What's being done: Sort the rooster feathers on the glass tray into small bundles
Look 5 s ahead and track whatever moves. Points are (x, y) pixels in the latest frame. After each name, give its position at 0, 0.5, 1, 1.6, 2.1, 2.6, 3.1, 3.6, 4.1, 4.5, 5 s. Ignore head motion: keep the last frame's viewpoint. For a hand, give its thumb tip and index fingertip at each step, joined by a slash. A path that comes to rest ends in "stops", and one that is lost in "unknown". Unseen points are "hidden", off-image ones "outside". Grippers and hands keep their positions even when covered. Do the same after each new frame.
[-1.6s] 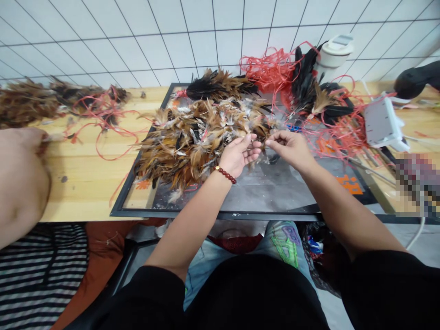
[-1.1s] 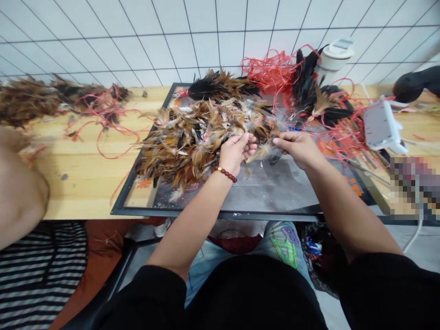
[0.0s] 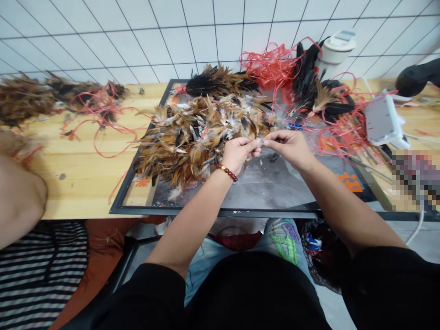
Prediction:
small bunch of brown feathers: (256, 131) (261, 130) (264, 133) (233, 121) (259, 133) (251, 130) (244, 125) (260, 138) (260, 137) (271, 144) (263, 137)
left hand: (265, 138)/(258, 145) (269, 141)/(261, 145) (270, 145)/(267, 151) (240, 121)/(242, 126) (262, 143)/(262, 148) (254, 136)/(254, 140) (252, 127)/(252, 133) (261, 145)/(263, 149) (268, 144)/(265, 150) (279, 155)/(271, 162) (269, 144)/(268, 150)
right hand: (261, 143)/(264, 143) (266, 137)/(268, 143) (262, 142)/(266, 144) (248, 157)/(246, 160) (261, 136)/(266, 139) (264, 144)/(258, 140) (258, 146)/(255, 149) (267, 141)/(265, 138) (270, 133)/(269, 130) (273, 154)/(266, 155) (268, 144)/(263, 135)

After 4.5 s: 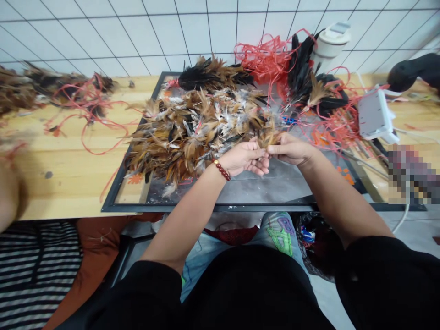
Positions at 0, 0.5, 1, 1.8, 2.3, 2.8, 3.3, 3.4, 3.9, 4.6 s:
small bunch of brown feathers: (265, 138) (258, 131) (251, 127) (265, 129) (259, 132) (241, 122) (239, 123) (237, 121) stops
blue thread snips: (289, 120) (289, 120) (289, 120) (289, 120) (289, 120) (289, 120) (289, 120) (289, 120) (290, 120) (311, 91)
left hand: (274, 150)/(266, 157) (263, 139)/(263, 145) (256, 134)/(255, 138) (263, 140)/(267, 145) (269, 141)/(260, 147) (252, 131)/(251, 133) (251, 131)/(250, 134) (248, 130)/(248, 133) (250, 130)/(249, 133) (252, 128)/(249, 132)
right hand: (268, 149)/(261, 150) (262, 138)/(257, 129) (250, 151)/(260, 107) (261, 139)/(265, 140) (262, 133)/(263, 140) (257, 143)/(257, 131) (263, 130)/(267, 137) (273, 120)/(275, 128) (302, 116)/(295, 116) (315, 92)/(313, 91)

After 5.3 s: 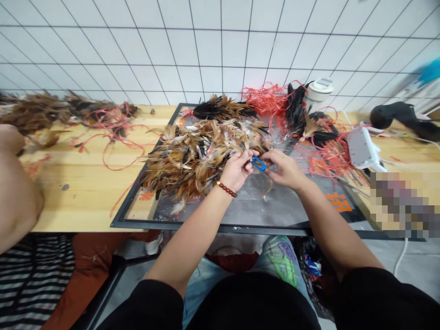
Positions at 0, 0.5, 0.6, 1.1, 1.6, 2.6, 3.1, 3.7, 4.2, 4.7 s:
small bunch of brown feathers: (245, 147) (260, 151) (261, 154) (237, 141) (240, 145) (244, 147) (241, 148) (252, 151) (240, 147) (255, 151)
blue thread snips: (258, 163) (267, 170) (268, 174) (271, 156) (258, 161) (264, 159) (280, 162) (302, 165) stops
left hand: (252, 150)/(251, 154) (264, 159)/(263, 165) (268, 162)/(265, 170) (242, 144)/(242, 150) (243, 148)/(243, 150) (253, 151)/(251, 155) (252, 149)/(251, 154) (260, 155)/(259, 159) (247, 151)/(249, 153) (265, 158)/(261, 163)
right hand: (262, 171)/(258, 164) (271, 155)/(264, 165) (266, 161)/(262, 171) (271, 148)/(266, 155) (260, 158)/(259, 167) (269, 153)/(263, 161) (294, 159)/(299, 159) (262, 164)/(264, 167) (265, 161)/(268, 164) (260, 162)/(263, 165)

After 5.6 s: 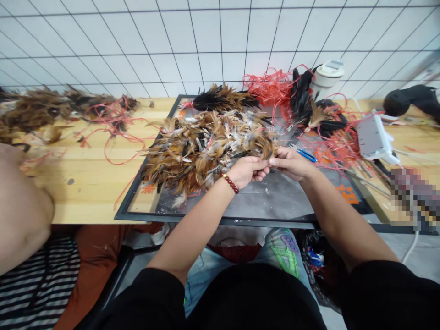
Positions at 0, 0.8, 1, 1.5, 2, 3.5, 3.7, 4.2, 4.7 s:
small bunch of brown feathers: (265, 149) (268, 145) (270, 144) (247, 144) (248, 144) (254, 143) (260, 144) (265, 144) (242, 133)
left hand: (275, 162)/(269, 168) (265, 163)/(268, 168) (265, 164)/(267, 171) (253, 147)/(254, 149) (254, 149)/(255, 151) (260, 152)/(259, 155) (265, 154)/(263, 158) (271, 157)/(266, 162) (249, 141)/(248, 146)
right hand: (268, 162)/(269, 163) (262, 156)/(268, 157) (265, 151)/(270, 153) (285, 152)/(288, 150) (278, 146)/(281, 150) (271, 148)/(276, 152) (264, 153)/(269, 155) (279, 138)/(281, 144) (267, 150)/(266, 147)

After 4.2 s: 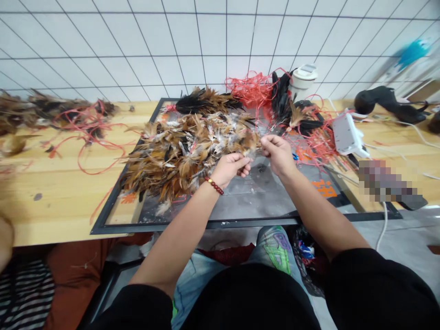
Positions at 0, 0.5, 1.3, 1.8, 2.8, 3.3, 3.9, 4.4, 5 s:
small bunch of brown feathers: (247, 146) (224, 135) (222, 139) (227, 140) (233, 145) (247, 147) (237, 145) (243, 148) (222, 141)
left hand: (254, 157)/(250, 163) (231, 143)/(231, 148) (232, 141)/(230, 150) (233, 146)/(235, 149) (242, 151)/(241, 156) (248, 158)/(248, 163) (246, 153)/(243, 158) (250, 158)/(246, 164) (227, 143)/(228, 147)
right hand: (260, 139)/(262, 145) (251, 151)/(250, 148) (266, 136)/(262, 136) (261, 136)/(252, 136) (261, 139)/(256, 139) (263, 134)/(261, 136) (253, 144)/(249, 146) (254, 143)/(250, 142) (245, 167)/(242, 169)

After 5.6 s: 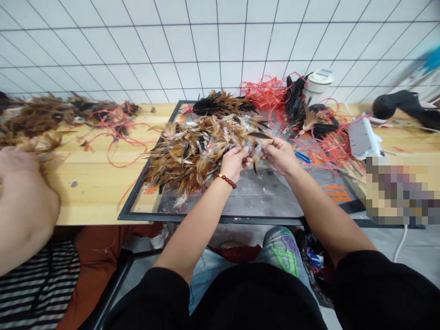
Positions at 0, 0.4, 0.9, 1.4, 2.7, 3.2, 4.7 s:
small bunch of brown feathers: (243, 142) (246, 142) (242, 139) (251, 144) (238, 138) (240, 138) (256, 142)
left hand: (252, 146)/(248, 150) (254, 147)/(251, 150) (248, 146)/(248, 148) (255, 153)/(255, 156) (244, 145)/(245, 147) (248, 143)/(249, 144) (260, 150)/(259, 154)
right hand: (260, 146)/(265, 147) (270, 146)/(270, 139) (266, 141)/(268, 145) (257, 148)/(259, 150) (280, 135)/(280, 138) (259, 146)/(256, 146) (254, 158)/(260, 129)

